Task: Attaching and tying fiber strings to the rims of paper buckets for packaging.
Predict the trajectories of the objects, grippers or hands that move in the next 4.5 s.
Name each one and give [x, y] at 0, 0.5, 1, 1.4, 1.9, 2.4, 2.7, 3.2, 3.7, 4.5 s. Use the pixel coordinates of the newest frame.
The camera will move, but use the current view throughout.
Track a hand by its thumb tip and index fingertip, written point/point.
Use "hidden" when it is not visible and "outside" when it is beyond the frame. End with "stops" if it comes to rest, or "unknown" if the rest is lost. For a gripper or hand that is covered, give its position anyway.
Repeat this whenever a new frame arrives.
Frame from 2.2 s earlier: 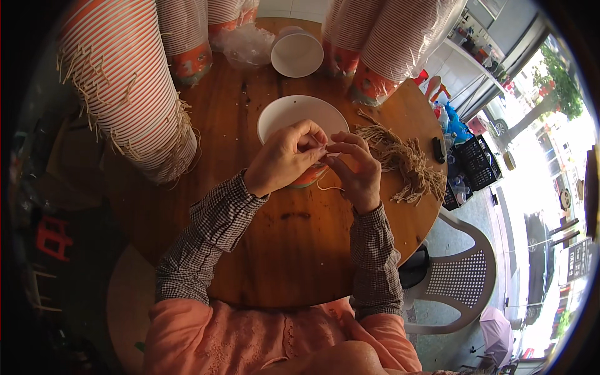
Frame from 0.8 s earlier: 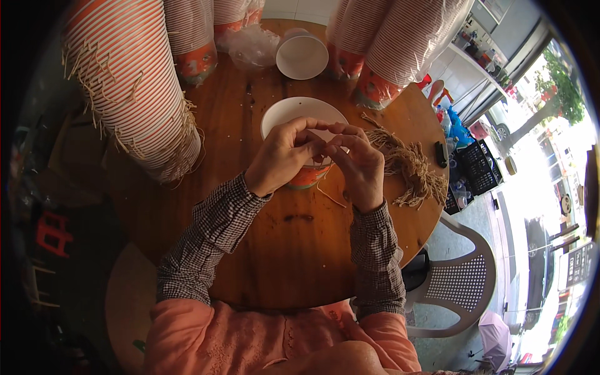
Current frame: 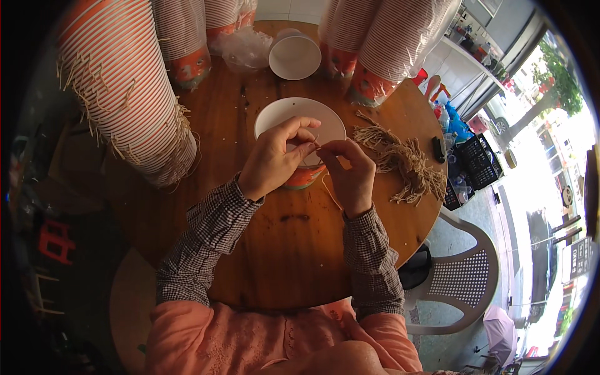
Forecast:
orange paper bucket: [300, 141] [301, 142] [297, 140] [299, 141] [304, 147] [306, 145] [306, 145] [308, 146] [312, 151] [316, 158]
tan fiber string: [324, 180] [322, 179] [321, 178] [321, 181] [331, 171] [328, 157] [327, 167] [344, 159] [367, 158] [332, 198]
left hand: [315, 146]/[319, 124] [316, 148]/[317, 142] [314, 144]/[318, 146] [320, 152]/[324, 151] [317, 160]/[319, 155] [320, 150]/[319, 143] [327, 162]/[330, 155] [314, 172]/[310, 169] [284, 160]/[289, 153] [337, 251]/[331, 248]
right hand: [325, 154]/[326, 150] [328, 154]/[330, 147] [327, 154]/[331, 141] [329, 154]/[332, 148] [348, 146]/[350, 140] [352, 142]/[347, 144] [346, 146]/[343, 144] [397, 131]/[407, 117] [447, 163]/[443, 147] [387, 227]/[383, 215]

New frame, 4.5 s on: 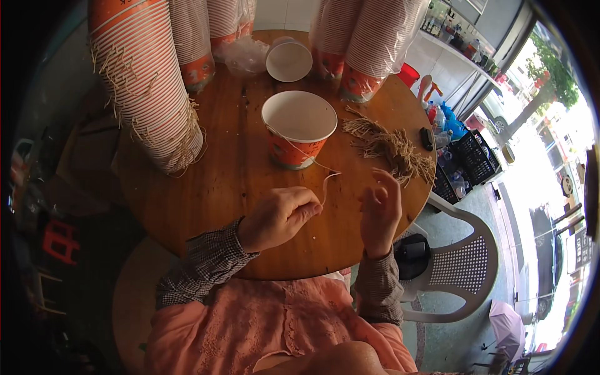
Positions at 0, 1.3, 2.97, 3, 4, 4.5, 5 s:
orange paper bucket: [299, 129] [312, 139] [322, 195] [321, 194] [311, 190] [310, 191] [303, 190]
tan fiber string: [314, 162] [345, 124] [330, 211] [329, 209] [326, 199] [332, 180] [314, 198]
left hand: [321, 208]/[316, 207] [309, 157]/[316, 145] [328, 228]/[327, 218] [323, 226]/[323, 211] [306, 214]/[315, 202] [307, 216]/[305, 211] [302, 206]/[296, 203]
right hand: [365, 188]/[361, 177] [423, 106]/[415, 106] [339, 217]/[340, 218] [338, 217]/[339, 217] [315, 217]/[321, 213] [339, 198]/[341, 191] [309, 184]/[308, 177]

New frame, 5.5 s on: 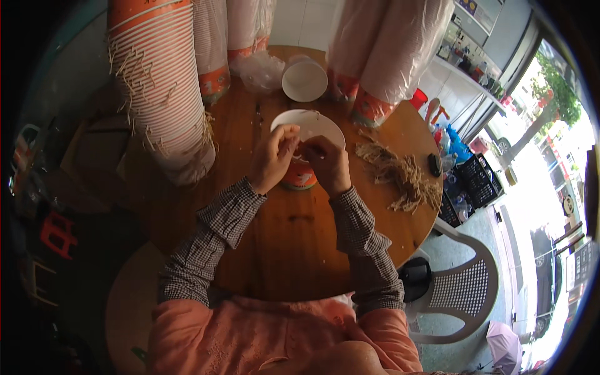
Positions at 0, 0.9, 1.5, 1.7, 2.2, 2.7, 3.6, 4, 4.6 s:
orange paper bucket: [307, 148] [306, 134] [305, 132] [306, 133] [304, 136] [304, 137] [308, 141] stops
tan fiber string: [302, 153] [315, 135] [308, 137] [312, 131] [310, 127] [308, 132] [307, 139] stops
left hand: [297, 143]/[298, 132] [303, 141]/[304, 142] [302, 137]/[305, 140] [304, 138]/[305, 138] [305, 139]/[307, 138] [304, 137]/[306, 139] [302, 135]/[307, 132] [302, 137]/[307, 137] [301, 140]/[303, 140]
right hand: [305, 149]/[305, 146] [328, 127]/[330, 122] [317, 136]/[317, 132] [325, 130]/[325, 128] [311, 140]/[311, 135] [311, 132]/[309, 130] [308, 137]/[309, 137] [308, 135]/[310, 135] [307, 140]/[308, 139]

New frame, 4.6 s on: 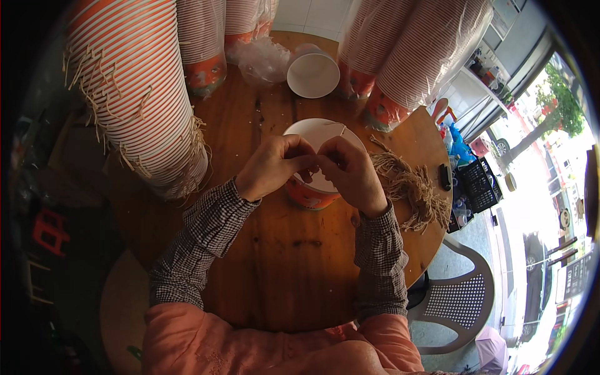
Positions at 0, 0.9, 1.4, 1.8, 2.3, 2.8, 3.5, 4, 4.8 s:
orange paper bucket: [322, 162] [319, 161] [322, 159] [322, 158] [319, 159] [317, 159] [316, 159] [319, 166] [330, 179]
tan fiber string: [318, 157] [315, 160] [310, 159] [313, 161] [319, 160] [325, 159] [329, 160] [328, 156] [360, 184]
left hand: [314, 159]/[316, 157] [313, 158]/[313, 149] [308, 148]/[313, 137] [311, 152]/[316, 138] [318, 164]/[320, 145] [317, 165]/[316, 159] [310, 164]/[324, 162] [326, 166]/[324, 162] [310, 203]/[308, 202]
right hand: [320, 159]/[322, 156] [323, 163]/[322, 156] [318, 160]/[318, 149] [326, 153]/[321, 147] [329, 155]/[326, 148] [338, 152]/[334, 147] [343, 149]/[341, 147] [338, 153]/[336, 150] [380, 179]/[381, 172]

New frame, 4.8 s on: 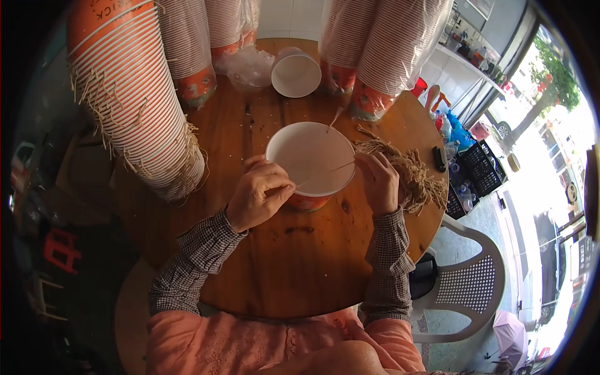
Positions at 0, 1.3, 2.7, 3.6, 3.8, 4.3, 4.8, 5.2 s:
orange paper bucket: [310, 164] [296, 152] outside hidden hidden hidden hidden hidden
tan fiber string: [341, 167] [332, 122] hidden hidden hidden hidden hidden hidden
orange paper bucket: [296, 75] [296, 75] [296, 75] [296, 75] [295, 74] [304, 107] [295, 133] [300, 145]
short stack of nested paper buckets: [292, 54] [292, 54] [292, 54] [292, 54] [289, 56] [297, 85] [287, 98] [336, 118]
left hand: [294, 188]/[292, 188] [285, 176]/[289, 173] [69, 48]/[71, 55] [283, 155]/[283, 161] [283, 157]/[283, 164] [277, 149]/[273, 145] [273, 147]/[265, 142] [277, 160]/[268, 145]
right hand: [361, 161]/[361, 154] [318, 216]/[319, 193] [319, 219]/[318, 204] [320, 94]/[333, 79] [314, 79]/[330, 64] [335, 120]/[337, 121] [329, 149]/[338, 145] [340, 160]/[346, 137]

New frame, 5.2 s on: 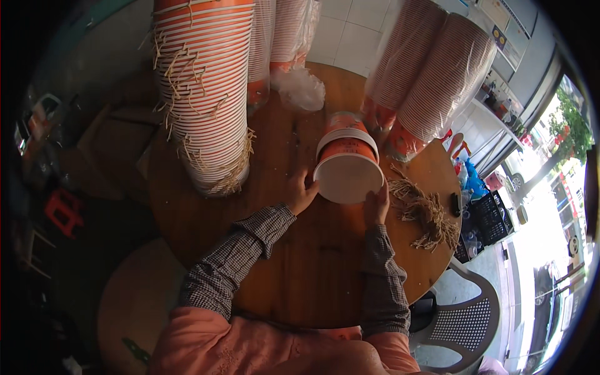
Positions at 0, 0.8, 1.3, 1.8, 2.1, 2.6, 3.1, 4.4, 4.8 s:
orange paper bucket: [348, 172] [348, 225] [342, 222] [352, 200] [348, 185] [326, 177] [331, 177] [344, 181] [344, 181]
right hand: [373, 191]/[382, 171] [377, 220]/[373, 219] [371, 224]/[369, 224] [372, 215]/[368, 215] [391, 213]/[390, 210] [411, 215]/[411, 213] [420, 214]/[420, 211] [355, 228]/[356, 222] [374, 219]/[372, 219]

